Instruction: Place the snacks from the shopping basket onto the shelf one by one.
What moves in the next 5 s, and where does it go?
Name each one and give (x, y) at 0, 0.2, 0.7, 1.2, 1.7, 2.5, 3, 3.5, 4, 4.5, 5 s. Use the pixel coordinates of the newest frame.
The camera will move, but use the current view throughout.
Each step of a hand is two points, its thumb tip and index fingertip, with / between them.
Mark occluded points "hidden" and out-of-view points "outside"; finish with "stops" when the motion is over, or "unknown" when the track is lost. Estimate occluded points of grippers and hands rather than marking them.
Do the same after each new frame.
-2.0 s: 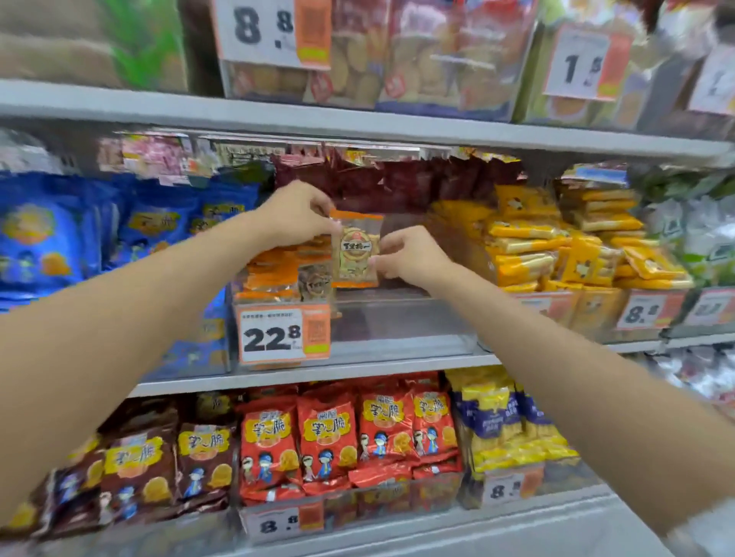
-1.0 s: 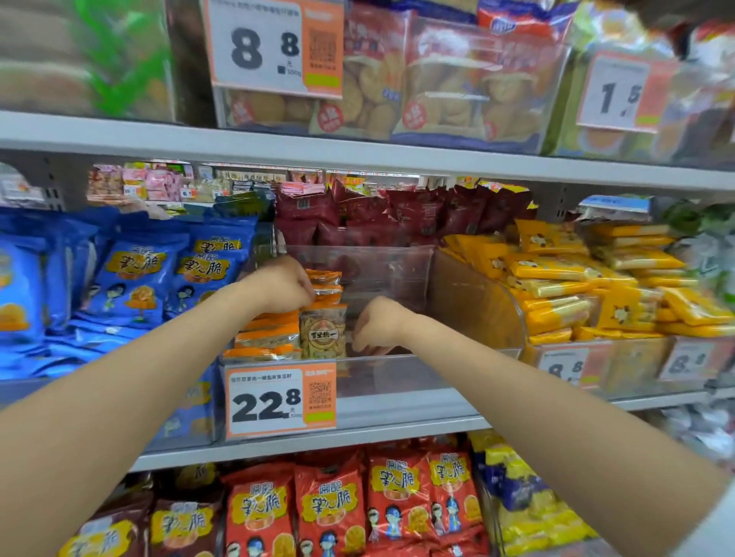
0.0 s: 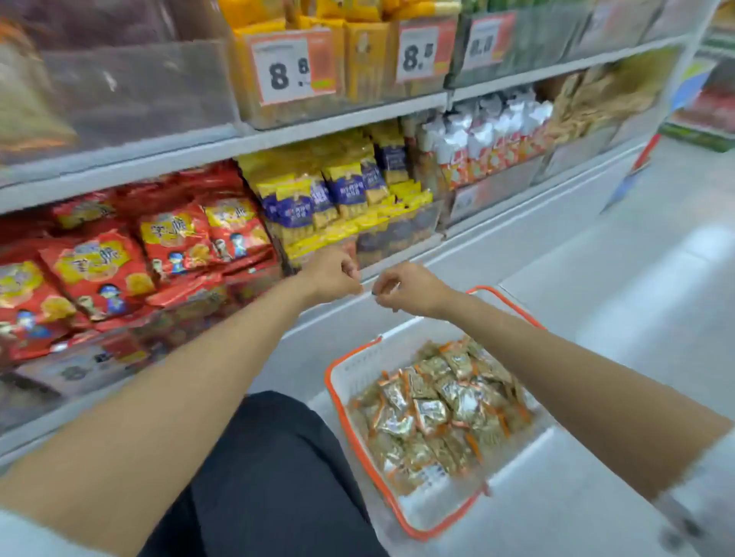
orange-edged clear snack packet: (431, 415) (431, 415) (431, 415) (429, 411) (424, 408) (376, 279) (249, 140) outside outside outside outside
left hand: (356, 292)/(355, 291) (382, 348)/(378, 347) (370, 370)/(369, 366) (366, 372)/(365, 368) (368, 373)/(367, 369) (365, 309)/(364, 301) (239, 178)/(245, 166) outside outside outside (282, 139)/(267, 137)
right hand: (384, 301)/(379, 301) (419, 378)/(419, 380) (432, 421)/(434, 394) (440, 437)/(428, 408) (426, 423)/(426, 424) (380, 297)/(387, 279) (264, 124)/(258, 139) outside (8, 95)/(23, 82) outside/(19, 37) (305, 163)/(300, 158)

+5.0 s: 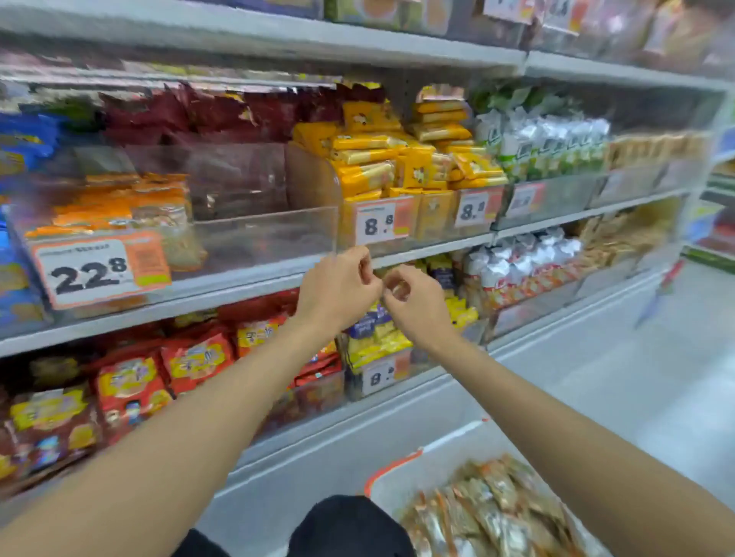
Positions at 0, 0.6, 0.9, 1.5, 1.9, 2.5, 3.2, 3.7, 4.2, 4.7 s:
orange-edged clear snack packet: hidden hidden hidden hidden hidden (520, 526) (434, 354) (353, 243) (232, 159) (192, 206)
left hand: (375, 281)/(364, 279) (438, 485)/(444, 489) (445, 486)/(446, 495) (444, 491)/(444, 498) (431, 493)/(430, 500) (441, 501)/(441, 497) (423, 342)/(428, 349) (329, 230)/(331, 228) (193, 142)/(195, 149) (172, 183)/(172, 180)
right hand: (384, 295)/(382, 292) (510, 538)/(513, 540) outside/(514, 529) (498, 550)/outside outside (517, 549)/(516, 542) (440, 357)/(440, 360) (350, 248)/(363, 240) (232, 158)/(232, 155) (190, 210)/(197, 198)

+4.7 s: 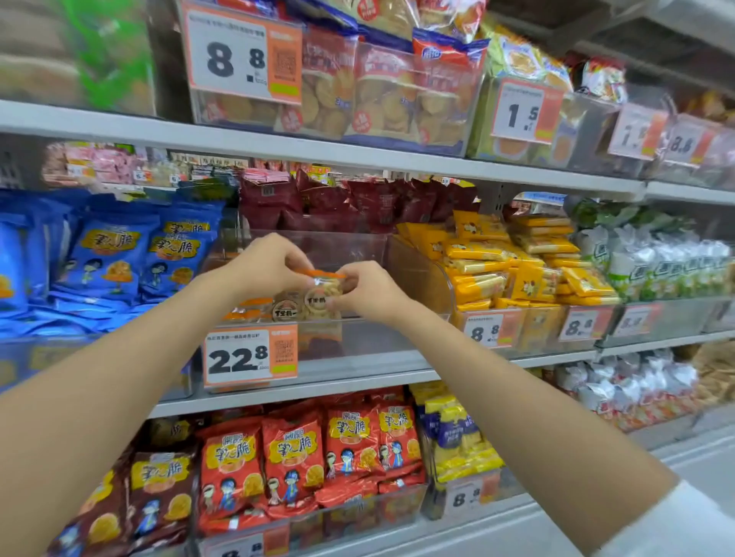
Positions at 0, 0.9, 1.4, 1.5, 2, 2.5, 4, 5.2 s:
orange-edged clear snack packet: (322, 300) (293, 317) (290, 315) (290, 315) (290, 315) hidden hidden hidden
orange-edged clear snack packet: hidden hidden hidden hidden hidden hidden (565, 556) (317, 278)
left hand: (317, 284)/(317, 280) (281, 288)/(288, 285) (273, 276)/(282, 279) (279, 266)/(286, 270) (465, 373)/(465, 378) outside outside/(519, 546) (308, 265)/(308, 265)
right hand: (325, 308)/(334, 298) (307, 330)/(318, 330) (320, 318)/(323, 319) (329, 295)/(326, 294) (467, 375)/(469, 374) outside outside (327, 286)/(330, 283)

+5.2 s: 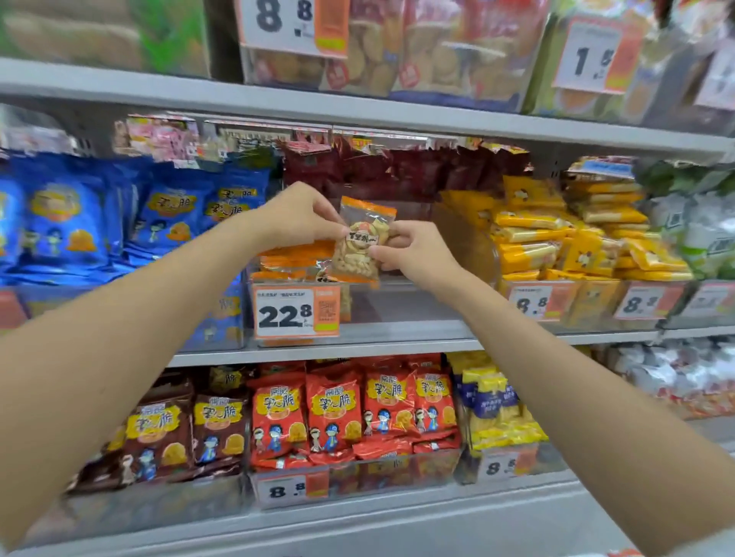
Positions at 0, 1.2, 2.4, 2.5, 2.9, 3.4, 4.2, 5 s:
orange-edged clear snack packet: (361, 241) (339, 288) hidden hidden hidden hidden hidden hidden
orange-edged clear snack packet: hidden hidden outside outside outside outside (572, 514) (404, 250)
right hand: (370, 251)/(373, 247) (387, 256)/(378, 246) outside outside outside outside (586, 520)/(584, 522) (426, 242)/(424, 250)

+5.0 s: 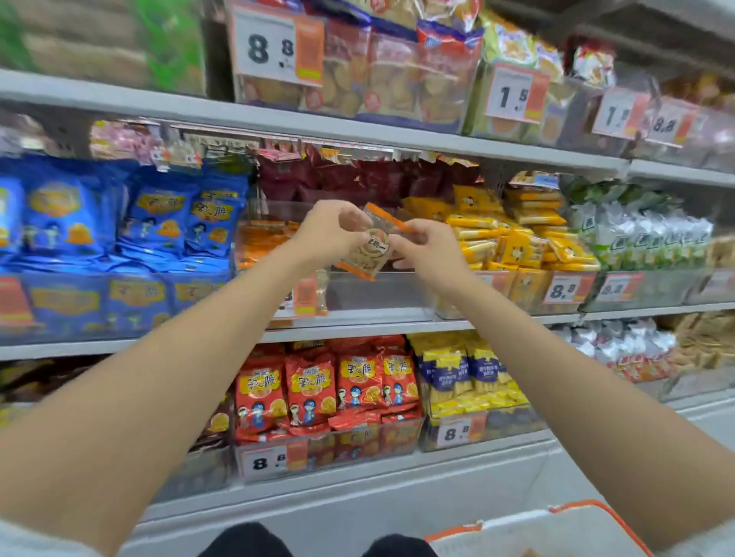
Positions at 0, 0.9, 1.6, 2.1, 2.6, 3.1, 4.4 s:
orange-edged clear snack packet: (371, 243) (314, 279) (327, 292) hidden hidden hidden hidden
orange-edged clear snack packet: hidden hidden hidden hidden hidden outside (533, 435)
left hand: (367, 237)/(369, 227) (300, 262)/(304, 264) (402, 303)/(403, 300) (500, 510)/(496, 516) outside outside (514, 422)/(505, 412)
right hand: (389, 237)/(388, 244) (328, 277)/(335, 281) (417, 310)/(423, 305) (524, 531)/(517, 522) outside outside (537, 394)/(543, 433)

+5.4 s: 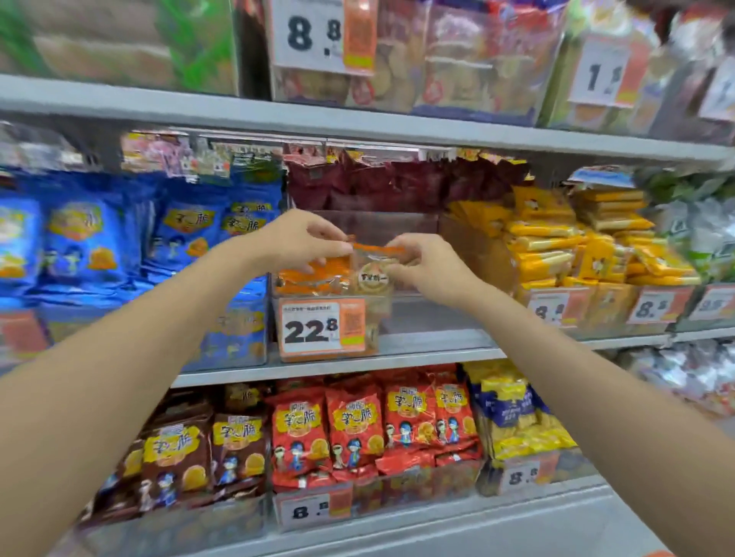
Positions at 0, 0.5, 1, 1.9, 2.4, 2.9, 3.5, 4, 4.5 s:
orange-edged clear snack packet: (374, 277) (362, 313) (361, 312) (378, 323) hidden hidden hidden hidden hidden
orange-edged clear snack packet: hidden hidden hidden hidden hidden hidden outside outside (596, 539)
left hand: (351, 245)/(349, 243) (348, 282)/(352, 277) (346, 284)/(349, 283) (494, 341)/(499, 345) outside outside outside outside (590, 529)/(597, 537)
right hand: (382, 271)/(381, 265) (385, 271)/(397, 286) (386, 276)/(380, 283) (510, 345)/(502, 340) outside outside outside outside outside

